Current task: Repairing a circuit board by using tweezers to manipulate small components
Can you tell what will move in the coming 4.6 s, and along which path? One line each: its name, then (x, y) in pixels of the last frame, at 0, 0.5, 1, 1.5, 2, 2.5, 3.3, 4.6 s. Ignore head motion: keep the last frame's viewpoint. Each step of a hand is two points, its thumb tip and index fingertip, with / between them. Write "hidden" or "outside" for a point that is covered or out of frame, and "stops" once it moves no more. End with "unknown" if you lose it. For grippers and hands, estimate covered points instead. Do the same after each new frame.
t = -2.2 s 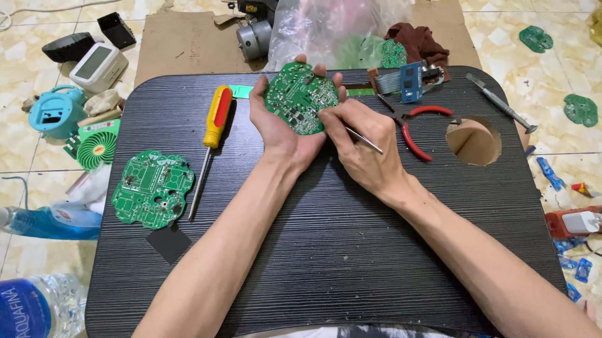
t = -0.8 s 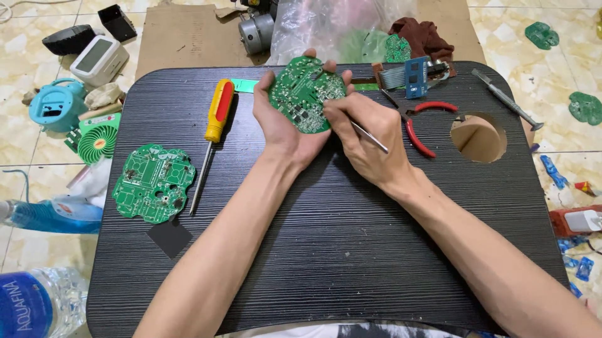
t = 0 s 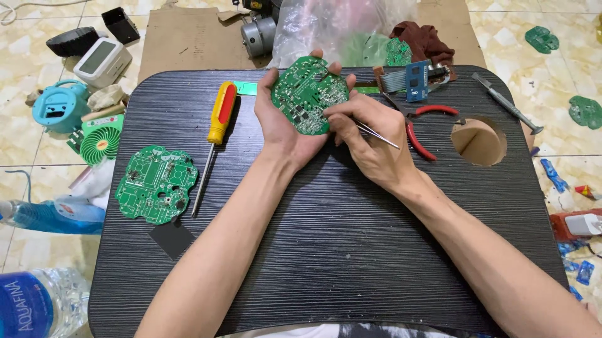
metal tweezers: (365, 129) (364, 133) (359, 141) (359, 134) (359, 139) stops
left hand: (278, 69)/(318, 56) (279, 67)/(319, 55) (283, 63)/(328, 59) (285, 62)/(328, 60) (285, 63)/(326, 61) (281, 72)/(319, 59) (279, 74)/(318, 60) (287, 66)/(329, 62)
right hand: (334, 116)/(326, 114) (341, 112)/(324, 115) (338, 129)/(321, 115) (333, 126)/(337, 122) (330, 129)/(333, 122) (331, 126)/(335, 124) (333, 123)/(333, 124) (330, 130)/(329, 121)

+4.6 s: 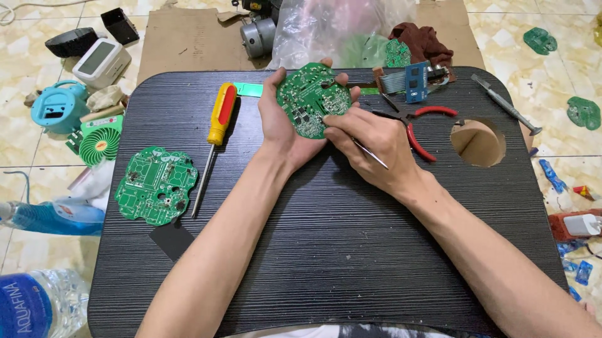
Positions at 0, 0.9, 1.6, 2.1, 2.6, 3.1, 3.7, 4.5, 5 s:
metal tweezers: (357, 144) (377, 117) (369, 121) (368, 122) (366, 122) (366, 125) (363, 128) (364, 126) (362, 130)
left hand: (287, 68)/(328, 64) (283, 63)/(328, 57) (280, 71)/(318, 57) (277, 74)/(316, 56) (272, 81)/(304, 64) (274, 84)/(302, 65) (274, 82)/(301, 64) (279, 77)/(312, 63) (279, 83)/(305, 67)
right hand: (329, 132)/(328, 123) (347, 109)/(346, 106) (342, 111)/(350, 110) (343, 111)/(349, 114) (340, 113)/(350, 119) (340, 113)/(349, 123) (341, 115)/(345, 125) (338, 110)/(347, 121) (343, 113)/(349, 127)

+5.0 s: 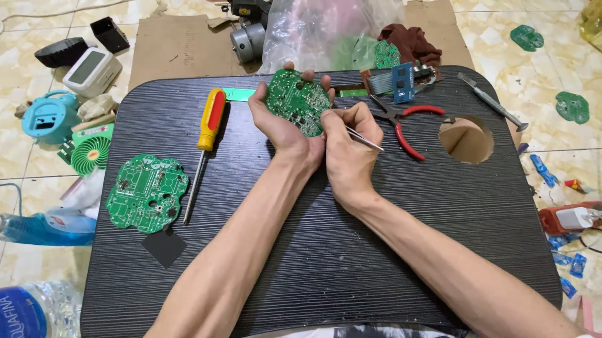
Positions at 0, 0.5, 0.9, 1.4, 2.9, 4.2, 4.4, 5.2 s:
metal tweezers: (348, 130) (350, 126) (360, 122) (353, 126) (387, 112) (355, 131) (349, 129) (341, 135)
left hand: (266, 86)/(290, 69) (264, 81)/(293, 64) (267, 74)/(302, 61) (262, 66)/(303, 58) (253, 65)/(297, 53) (270, 66)/(311, 63) (267, 66)/(308, 62) (271, 64)/(316, 66)
right hand: (329, 113)/(335, 127) (325, 110)/(333, 118) (331, 104)/(341, 112) (333, 103)/(312, 108) (370, 89)/(353, 88) (329, 125)/(334, 116) (324, 127)/(323, 115) (316, 137)/(313, 128)

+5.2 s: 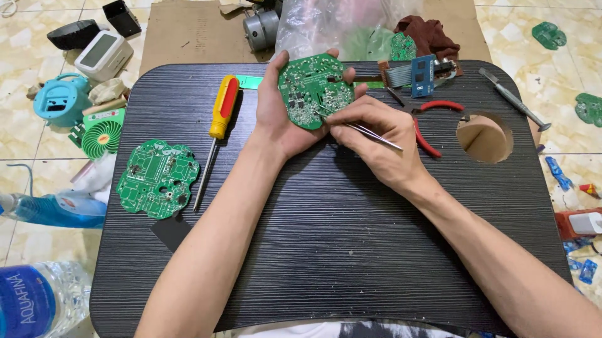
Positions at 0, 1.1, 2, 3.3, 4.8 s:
round green circuit board: (315, 91) (305, 83) (293, 83) (298, 81) (287, 77)
metal tweezers: (358, 128) (347, 123) (332, 133) (345, 114) (370, 97)
left hand: (289, 51)/(335, 56) (272, 49)/(316, 40) (260, 66)/(291, 40) (264, 54)/(303, 37) (251, 51)/(289, 37)
right hand: (333, 129)/(330, 120) (332, 112)/(344, 123) (321, 122)/(324, 125) (331, 109)/(331, 109) (364, 70)/(361, 82)

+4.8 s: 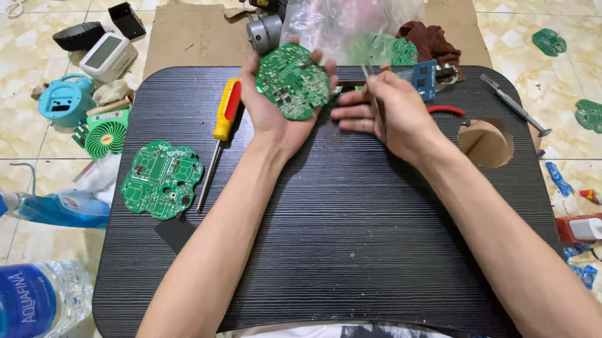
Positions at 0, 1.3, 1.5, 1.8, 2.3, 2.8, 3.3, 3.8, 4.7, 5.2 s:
round green circuit board: (293, 81) (298, 82) (302, 83) (299, 82) (301, 83) (307, 81) stops
metal tweezers: (374, 101) (369, 110) (363, 114) (363, 112) (362, 115) (360, 117) (360, 118) (355, 119) (364, 122) (361, 120)
left hand: (258, 55)/(295, 41) (261, 55)/(301, 42) (266, 54)/(308, 42) (267, 50)/(306, 40) (265, 51)/(307, 44) (275, 49)/(320, 38) (282, 57)/(327, 40) (278, 58)/(320, 42) (276, 49)/(320, 42) (273, 42)/(323, 51)
right hand: (369, 75)/(365, 86) (359, 110)/(352, 85) (343, 112)/(333, 91) (347, 110)/(342, 104) (351, 105)/(357, 105) (344, 100)/(353, 108) (342, 104)/(359, 110) (337, 98)/(356, 111) (343, 103)/(356, 111) (342, 102)/(357, 111)

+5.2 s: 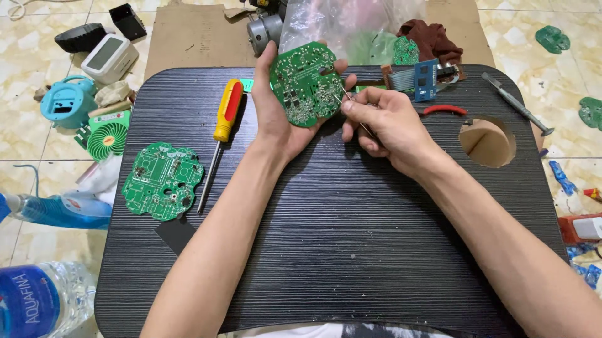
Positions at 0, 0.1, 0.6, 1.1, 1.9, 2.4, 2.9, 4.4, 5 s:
round green circuit board: (307, 84) (308, 85) (314, 87) (309, 87) (308, 87) (314, 89) (318, 92) (295, 76) (309, 83)
metal tweezers: (361, 121) (361, 121) (361, 120) (361, 121) (363, 120) (363, 117) (365, 118) (380, 106) (349, 128)
left hand: (272, 44)/(322, 53) (276, 48)/(325, 54) (289, 54)/(331, 50) (279, 54)/(325, 50) (277, 54)/(323, 51) (288, 56)/(333, 53) (294, 57)/(339, 58) (252, 59)/(310, 46) (270, 77)/(306, 42)
right hand: (342, 103)/(356, 113) (343, 103)/(359, 114) (342, 105)/(359, 112) (342, 105)/(359, 114) (342, 103)/(361, 111) (343, 104)/(357, 118) (343, 103)/(358, 119) (383, 55)/(364, 66) (331, 121)/(334, 126)

